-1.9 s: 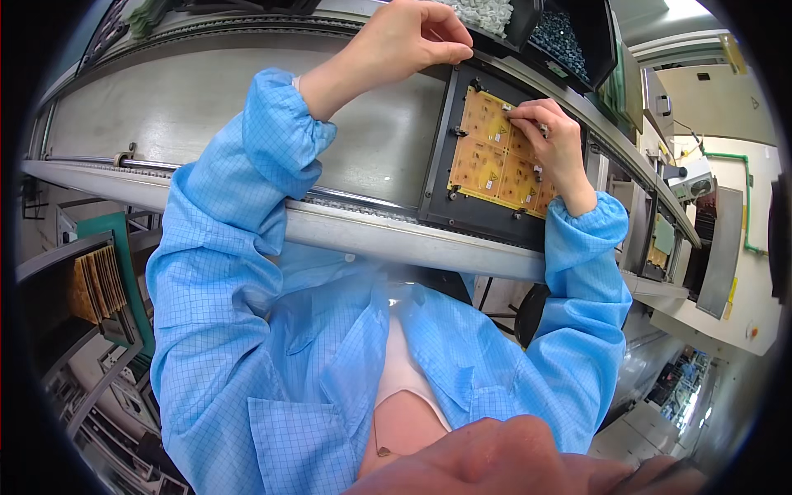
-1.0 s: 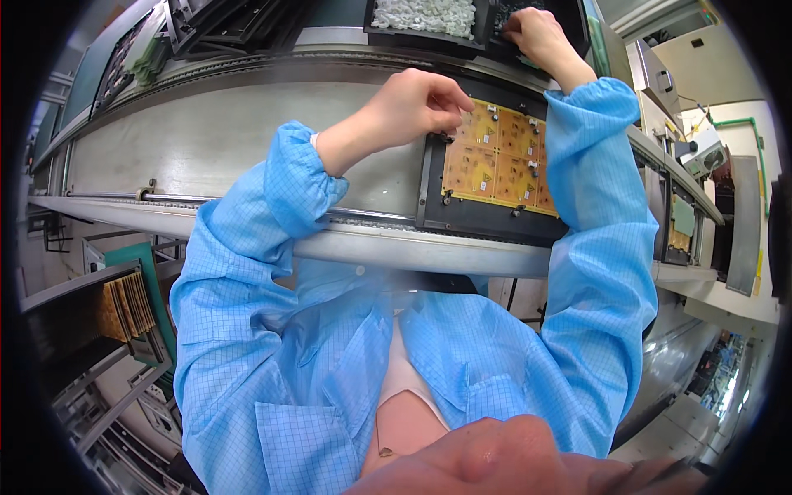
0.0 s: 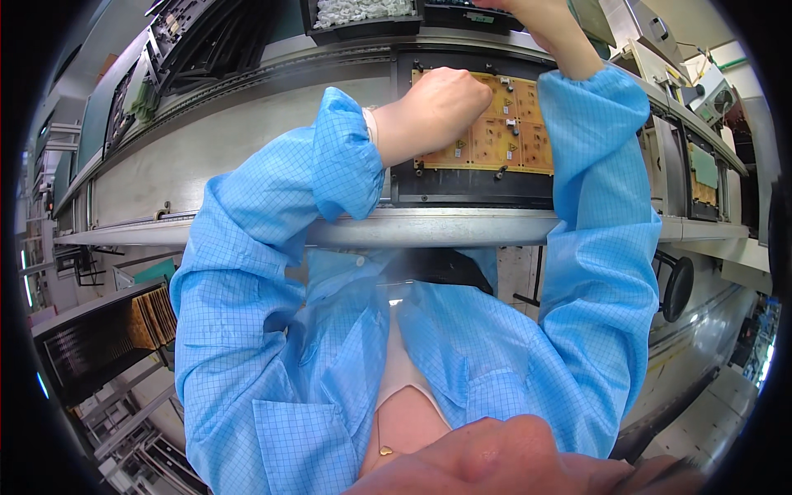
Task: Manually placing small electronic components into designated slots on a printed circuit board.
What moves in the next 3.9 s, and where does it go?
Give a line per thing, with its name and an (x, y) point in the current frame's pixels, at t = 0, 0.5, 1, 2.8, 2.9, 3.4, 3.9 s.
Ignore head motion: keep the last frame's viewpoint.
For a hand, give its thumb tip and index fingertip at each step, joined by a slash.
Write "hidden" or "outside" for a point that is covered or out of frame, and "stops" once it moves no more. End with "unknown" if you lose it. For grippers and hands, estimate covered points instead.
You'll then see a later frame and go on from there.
black carrier tray: (476, 126) (476, 126) (476, 126) (380, 110) (348, 105) (325, 93) (325, 93)
yellow circuit board: (483, 123) (483, 123) (483, 123) (383, 106) (351, 101) (323, 119) (323, 119)
small dark capacitor: hidden (477, 55) (456, 119) (368, 115) (336, 110) (346, 94) (346, 94)
left hand: (461, 112)/(462, 108) (445, 119)/(447, 112) (398, 117)/(403, 111) (275, 134)/(287, 132) (252, 133)/(262, 130) (139, 75)/(131, 71) (153, 49)/(138, 47)
right hand: outside (474, 62)/(456, 42) (428, 122)/(422, 110) (506, 79)/(489, 75) (486, 65)/(469, 62) (506, 49)/(494, 49) (502, 37)/(492, 34)

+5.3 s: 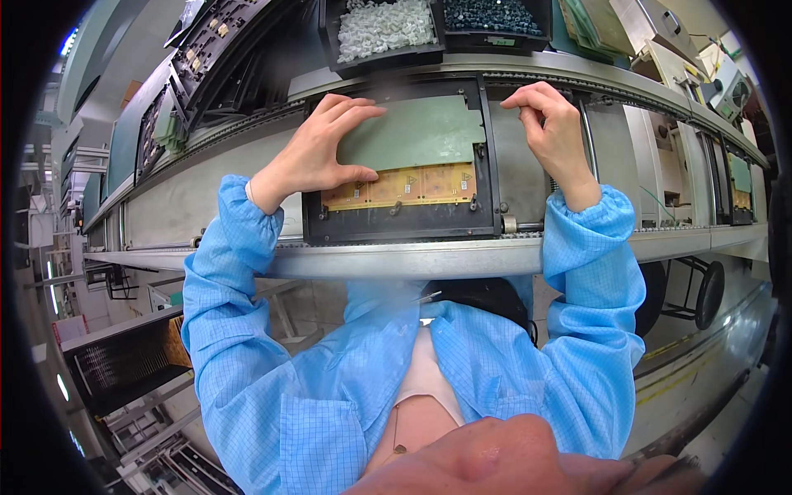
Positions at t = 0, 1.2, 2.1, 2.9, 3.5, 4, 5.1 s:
green cover plate: (412, 132) (432, 134) (436, 134) (429, 141) (406, 145) (403, 147) (604, 146)
left hand: (371, 177)/(385, 111) (346, 173)/(360, 101) (341, 162)/(334, 154) (361, 173)/(359, 127) (345, 184)/(349, 128) (341, 190)/(345, 132) (326, 161)/(314, 139)
right hand: (526, 107)/(510, 103) (513, 164)/(509, 142) (468, 162)/(456, 117) (489, 146)/(484, 122) (498, 168)/(502, 154) (485, 166)/(500, 162) (529, 132)/(529, 126)

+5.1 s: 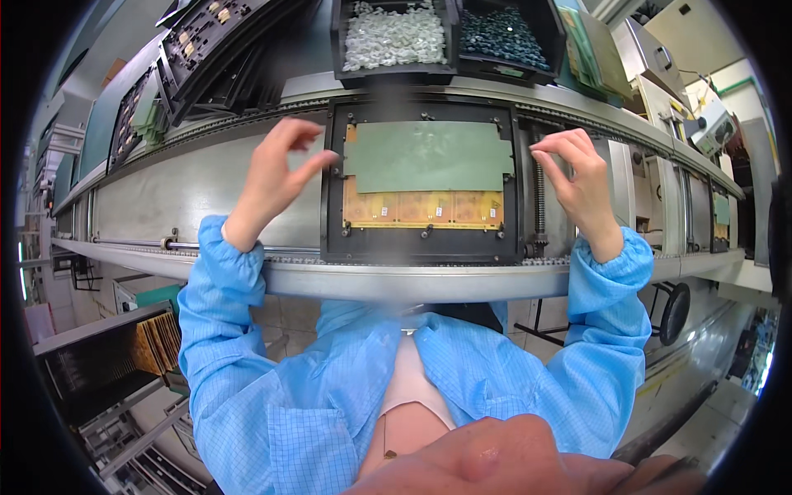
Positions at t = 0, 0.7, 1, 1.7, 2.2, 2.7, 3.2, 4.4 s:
black carrier tray: (423, 179) (530, 197) (546, 198) (584, 202) (609, 206) stops
yellow circuit board: (423, 207) (533, 207) (551, 211) (588, 220) (612, 226) stops
black carrier tray: (220, 31) (220, 31) (221, 13) (236, 97) (384, 231) (414, 169) (419, 159) (428, 184)
left hand: (332, 158)/(320, 132) (513, 184)/(518, 156) (449, 208)/(456, 191) (199, 154)/(212, 130) (285, 261)/(304, 227) (333, 191)/(340, 170) (277, 197)/(261, 170) (227, 339)/(219, 334)
right hand: (541, 154)/(541, 149) (430, 104)/(431, 100) (309, 13)/outside (337, 127)/(307, 112) (499, 172)/(500, 157) (494, 111)/(495, 113) (497, 103)/(512, 95) (320, 260)/(307, 229)

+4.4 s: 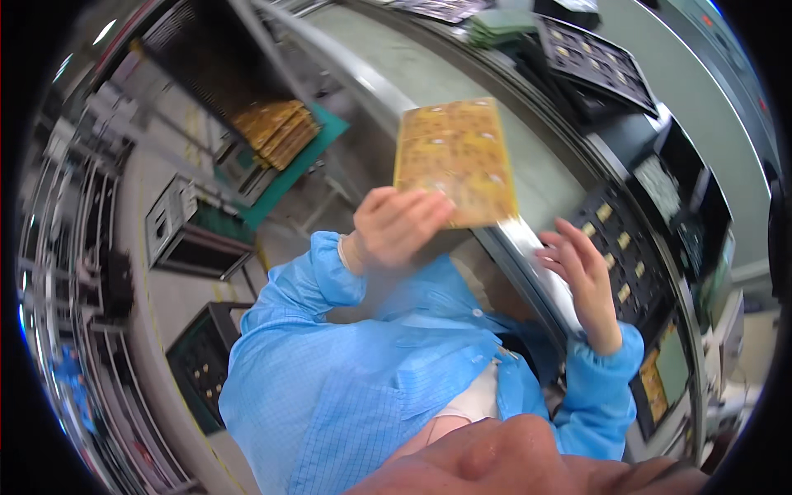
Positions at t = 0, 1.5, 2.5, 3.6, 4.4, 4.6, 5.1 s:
yellow circuit board: (454, 163) (608, 264) (671, 247) (623, 274) stops
left hand: (429, 215)/(441, 206) (564, 235)/(581, 220) (646, 203)/(649, 200) (605, 234)/(615, 225) (567, 270)/(575, 251) (560, 271)/(560, 252) (561, 259)/(554, 254)
right hand: (562, 246)/(555, 223) (618, 247)/(626, 236) (680, 293)/(677, 281) (620, 330)/(628, 322) (617, 352)/(630, 338) (619, 356)/(625, 348) (620, 356)/(623, 346)

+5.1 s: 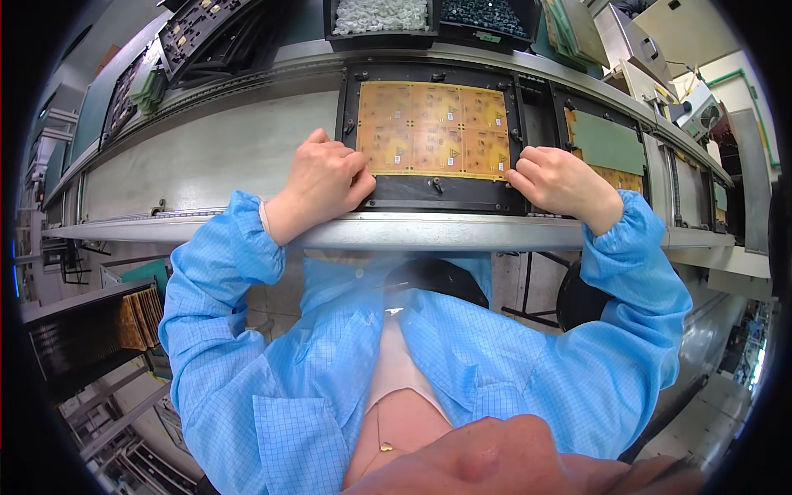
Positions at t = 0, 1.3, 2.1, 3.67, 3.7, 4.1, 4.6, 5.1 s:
small dark capacitor: hidden hidden hidden hidden hidden hidden (471, 58) (469, 96)
left hand: (363, 173)/(351, 178) (397, 143)/(382, 120) (382, 112)/(366, 107) (372, 27)/(364, 26) (372, 24)/(364, 24) (374, 72)/(380, 70) (440, 101)/(438, 96) (431, 103)/(427, 97)
right hand: (530, 185)/(523, 174) (514, 89)/(522, 83) (466, 81)/(473, 82) (462, 115)/(463, 111) (467, 103)/(467, 101) (464, 24)/(467, 23) (480, 61)/(478, 51) (475, 98)/(473, 87)

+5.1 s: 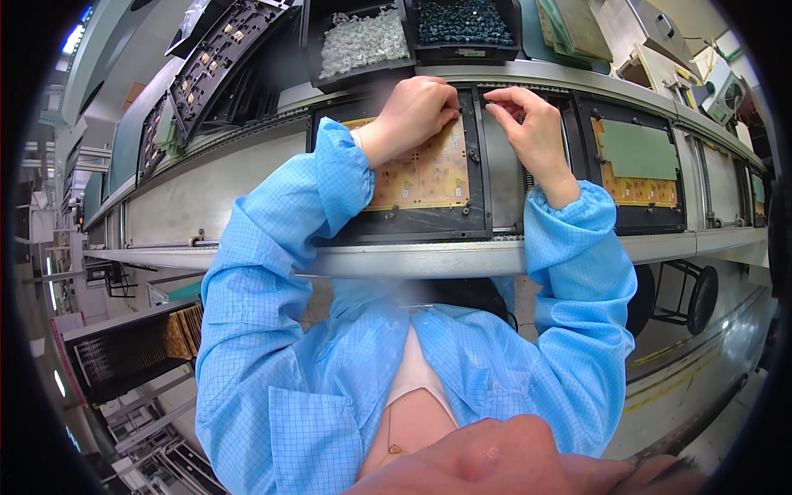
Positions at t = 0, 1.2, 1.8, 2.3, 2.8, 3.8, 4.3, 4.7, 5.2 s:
small dark capacitor: (486, 101) (486, 106) (495, 114) (486, 124) (480, 124) (482, 120) (432, 127) stops
left hand: (453, 112)/(449, 106) (458, 114)/(450, 111) (408, 59)/(407, 56) (396, 56)/(396, 56) (405, 50)/(402, 49) (383, 41)/(386, 35) (383, 83)/(390, 80) (406, 151)/(412, 146) (411, 144)/(422, 137)
right hand: (491, 104)/(489, 93) (493, 109)/(491, 99) (504, 116)/(502, 111) (504, 128)/(497, 120) (509, 127)/(506, 120) (515, 118)/(518, 115) (540, 106)/(547, 107) (493, 99)/(497, 101) (472, 34)/(472, 31)

